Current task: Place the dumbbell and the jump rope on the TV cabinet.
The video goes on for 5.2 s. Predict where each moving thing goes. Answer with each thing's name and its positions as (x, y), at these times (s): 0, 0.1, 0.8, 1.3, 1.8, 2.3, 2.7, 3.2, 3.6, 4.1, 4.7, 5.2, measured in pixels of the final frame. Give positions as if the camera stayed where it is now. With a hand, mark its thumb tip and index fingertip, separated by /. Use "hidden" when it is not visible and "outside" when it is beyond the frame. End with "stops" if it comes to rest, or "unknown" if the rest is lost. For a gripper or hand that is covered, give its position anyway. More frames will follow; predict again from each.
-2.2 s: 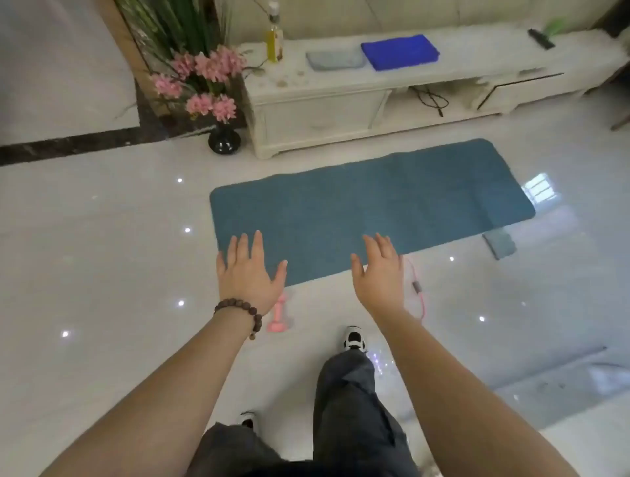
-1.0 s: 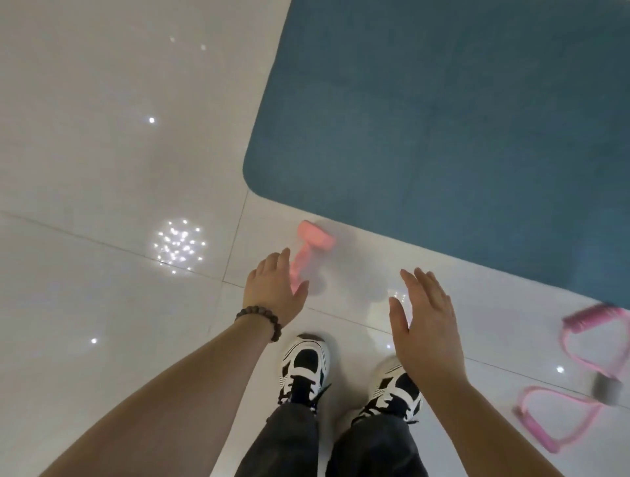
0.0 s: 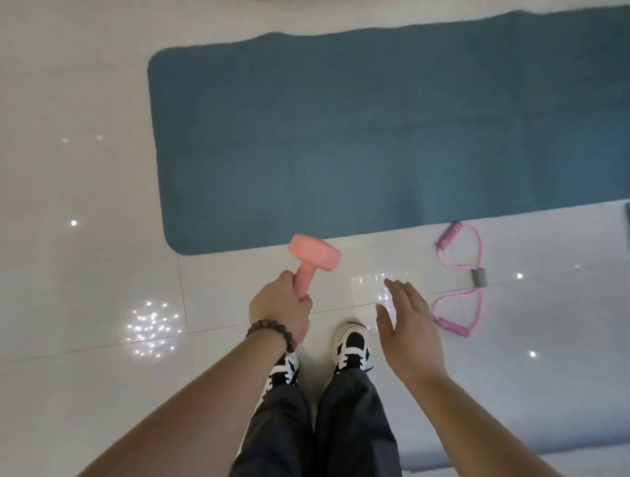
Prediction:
pink dumbbell: (304, 278) (328, 276) (499, 286) (469, 253) (455, 244) outside hidden hidden hidden hidden hidden hidden
pink jump rope: (467, 278) (467, 278) (467, 278) (467, 278) (465, 277) outside hidden hidden hidden hidden hidden hidden
left hand: (304, 291)/(298, 290) (324, 288)/(317, 285) (495, 296)/(488, 294) (466, 259)/(464, 256) (453, 250)/(450, 245) outside unknown
right hand: (381, 307)/(387, 279) (418, 316)/(426, 287) (597, 351)/(599, 327) (502, 290)/(511, 280) (483, 282)/(486, 280) outside unknown

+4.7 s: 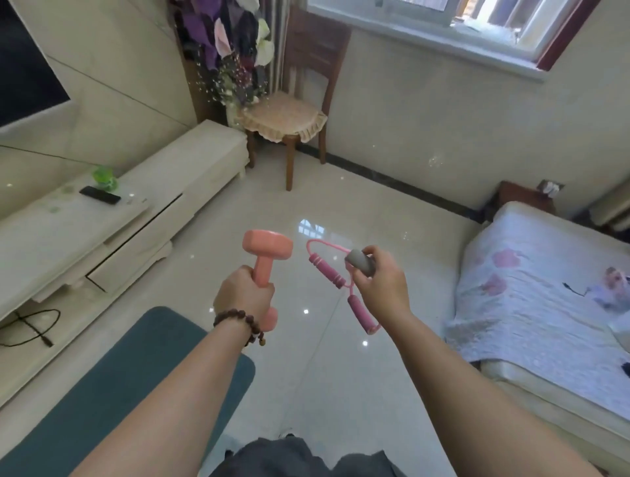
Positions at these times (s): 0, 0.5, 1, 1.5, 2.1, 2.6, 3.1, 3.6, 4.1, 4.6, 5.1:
pink dumbbell: (262, 272) (229, 169) (205, 115) (172, 96) (184, 120) (193, 144) (199, 147) stops
pink jump rope: (345, 280) (288, 165) (250, 102) (206, 80) (205, 100) (204, 121) (214, 136) (210, 132) (219, 138) (218, 138) (212, 127)
left hand: (266, 282)/(262, 283) (233, 176)/(231, 177) (210, 118)/(208, 120) (176, 98)/(175, 100) (188, 122)/(187, 123) (197, 145)/(196, 146) (200, 148)/(199, 150) stops
right hand: (355, 265)/(360, 255) (292, 148)/(296, 143) (253, 92)/(254, 88) (213, 75)/(214, 72) (208, 95)/(208, 93) (207, 114)/(208, 111) (222, 132)/(227, 133) (212, 130)/(211, 130) (222, 137)/(220, 135) (215, 128)/(216, 130) (220, 137)/(217, 134)

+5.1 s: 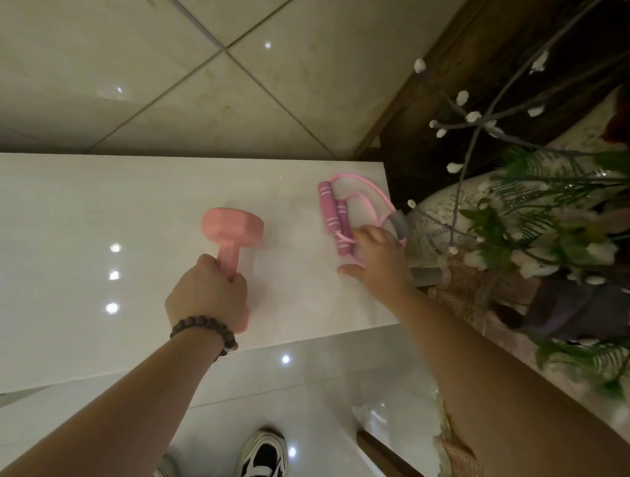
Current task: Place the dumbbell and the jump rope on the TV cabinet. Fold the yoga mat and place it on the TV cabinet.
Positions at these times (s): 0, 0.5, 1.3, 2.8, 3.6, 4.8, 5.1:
pink dumbbell: (227, 263) (267, 255) (318, 222) (303, 231) (303, 231) hidden hidden
pink jump rope: (356, 216) (366, 226) (366, 225) (364, 231) (364, 231) hidden hidden
left hand: (230, 275)/(220, 280) (270, 266)/(261, 268) (331, 231)/(325, 230) (316, 284)/(298, 236) unknown
right hand: (340, 263)/(349, 238) (359, 263)/(363, 262) (360, 263)/(361, 260) (352, 273)/(357, 253) unknown

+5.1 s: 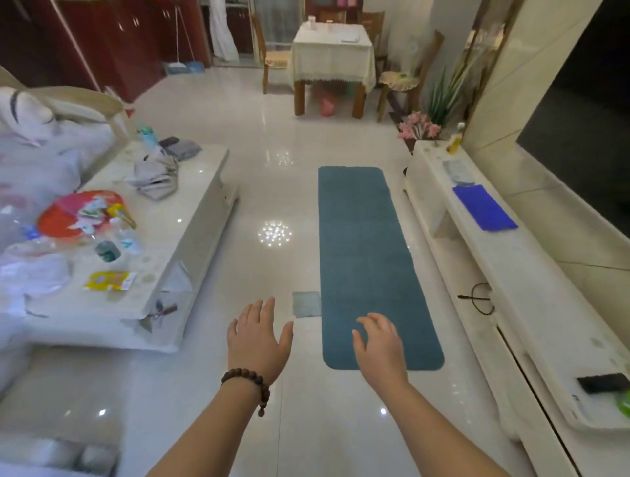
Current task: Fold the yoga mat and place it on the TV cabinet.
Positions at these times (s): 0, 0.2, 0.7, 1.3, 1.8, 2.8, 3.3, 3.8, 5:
teal and green yoga mat: (369, 251) (369, 251) (369, 251) (369, 251) (369, 251) (369, 251) (369, 251) (369, 251) (366, 233)
left hand: (288, 316)/(270, 292) (264, 290)/(249, 270) (255, 194)/(245, 183) (265, 147)/(262, 141) (282, 127)/(286, 123) (330, 144)/(338, 144) (326, 169)/(334, 170) (329, 210)/(337, 209) (341, 201)/(345, 203)
right hand: (357, 325)/(361, 314) (330, 295)/(334, 286) (304, 208)/(308, 206) (304, 167)/(308, 168) (301, 151)/(307, 154) (332, 162)/(337, 166) (325, 188)/(330, 192) (334, 231)/(339, 234) (343, 226)/(344, 228)

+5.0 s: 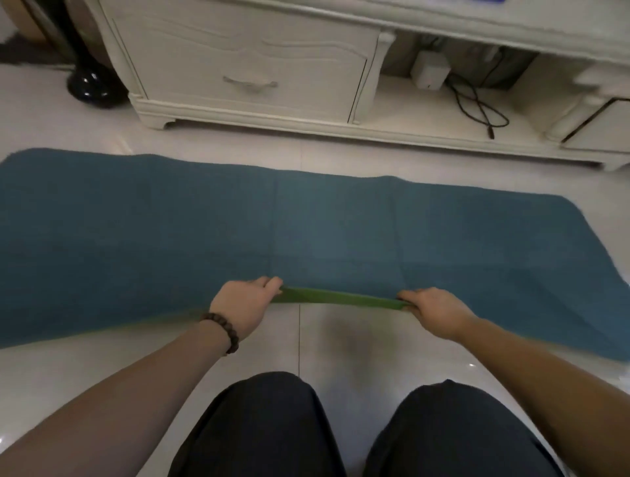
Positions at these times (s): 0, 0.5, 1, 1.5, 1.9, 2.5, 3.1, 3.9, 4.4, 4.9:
teal and green yoga mat: (320, 246) (332, 219) (329, 219) (328, 219) (291, 282) stops
left hand: (266, 290)/(277, 278) (261, 208)/(277, 192) (289, 173)/(305, 136) (316, 244)/(315, 220) (347, 255)/(348, 234) (388, 259)/(385, 233) (476, 255)/(474, 226) (472, 260)/(468, 226) (473, 259)/(468, 227) (393, 243)/(372, 225)
right hand: (405, 301)/(395, 298) (426, 211)/(425, 214) (400, 166)/(402, 148) (369, 249)/(367, 229) (378, 253)/(375, 233) (442, 263)/(442, 248) (498, 249)/(516, 238) (581, 259)/(603, 262) (475, 240)/(482, 231) (474, 240)/(481, 231)

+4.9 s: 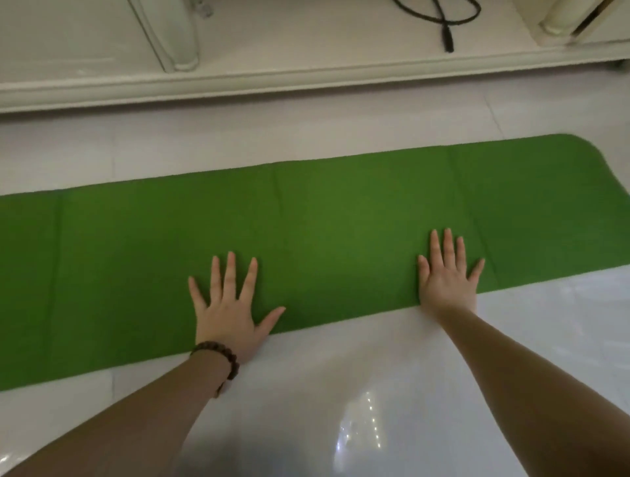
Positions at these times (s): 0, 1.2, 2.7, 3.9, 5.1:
left hand: (280, 301)/(250, 263) (38, 327)/(16, 294) outside outside (339, 307)/(315, 253)
right hand: (425, 256)/(439, 233) (204, 269)/(221, 235) outside outside (458, 262)/(470, 241)

